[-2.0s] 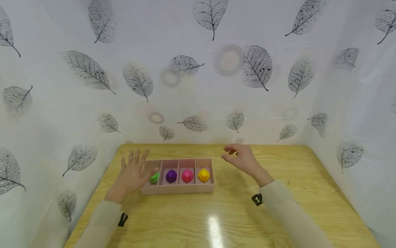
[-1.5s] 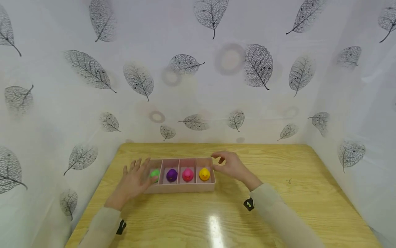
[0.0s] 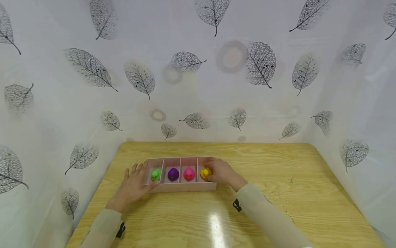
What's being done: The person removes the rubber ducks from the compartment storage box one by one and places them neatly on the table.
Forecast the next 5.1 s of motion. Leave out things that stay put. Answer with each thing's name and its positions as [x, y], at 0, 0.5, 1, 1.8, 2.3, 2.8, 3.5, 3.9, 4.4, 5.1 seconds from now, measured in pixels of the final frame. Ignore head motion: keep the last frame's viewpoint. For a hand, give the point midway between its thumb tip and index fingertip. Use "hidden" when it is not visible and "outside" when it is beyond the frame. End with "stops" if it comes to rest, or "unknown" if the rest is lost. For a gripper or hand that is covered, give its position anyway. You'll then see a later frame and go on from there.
yellow rubber duck: [206, 174] [206, 173] [206, 172] [209, 161] [217, 158] [223, 155] [230, 154] [232, 156] [233, 157] [233, 160]
right hand: [204, 173] [204, 175] [204, 174] [209, 161] [216, 160] [221, 156] [230, 154] [233, 155] [234, 157] [234, 159]

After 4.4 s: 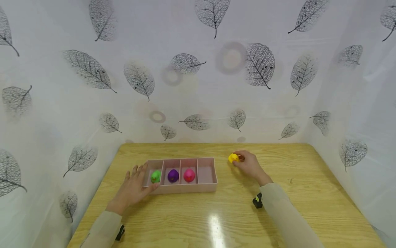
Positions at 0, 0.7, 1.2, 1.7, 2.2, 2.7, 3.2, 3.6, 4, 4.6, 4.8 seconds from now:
right hand: [234, 158] [234, 160] [234, 161] [233, 161] [225, 156] [210, 158] [197, 165] [191, 170] [190, 172] [188, 174] [188, 175]

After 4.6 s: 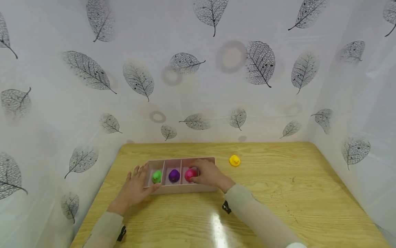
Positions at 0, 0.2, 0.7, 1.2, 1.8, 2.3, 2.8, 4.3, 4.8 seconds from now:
pink rubber duck: [191, 175] [191, 175] [190, 175] [190, 174] [190, 173] [192, 166] [199, 160] [232, 152] [241, 152]
right hand: [189, 174] [189, 174] [188, 175] [188, 177] [189, 177] [191, 169] [197, 163] [231, 153] [239, 153]

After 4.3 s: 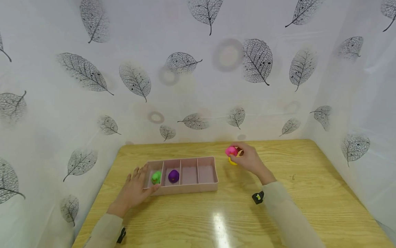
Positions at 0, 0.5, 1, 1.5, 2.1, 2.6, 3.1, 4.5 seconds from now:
pink rubber duck: [231, 152] [241, 151] [246, 154] [249, 156] [249, 158] stops
right hand: [230, 152] [239, 152] [245, 154] [247, 155] [248, 158] [247, 159] [248, 160] [198, 162]

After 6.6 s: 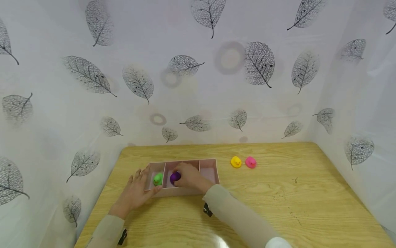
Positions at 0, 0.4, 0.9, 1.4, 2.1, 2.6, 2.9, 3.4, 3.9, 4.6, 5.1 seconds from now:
purple rubber duck: [175, 178] [175, 178] [175, 178] [174, 173] [186, 164] [197, 161] [203, 158] [213, 156] [229, 153] [255, 152] [266, 156]
right hand: [173, 180] [173, 180] [173, 180] [173, 174] [183, 167] [193, 161] [199, 160] [210, 158] [227, 154] [254, 152] [266, 156]

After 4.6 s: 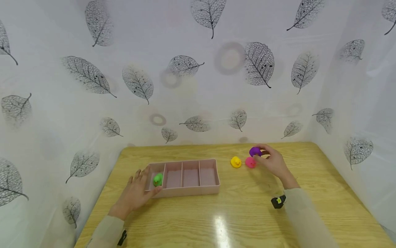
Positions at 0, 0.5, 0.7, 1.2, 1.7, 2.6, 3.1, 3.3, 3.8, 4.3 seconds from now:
purple rubber duck: [255, 152] [266, 156] [268, 158] [268, 160] stops
right hand: [254, 152] [265, 156] [267, 157] [267, 161] [267, 162] [266, 160] [254, 151] [247, 149] [216, 153] [194, 160]

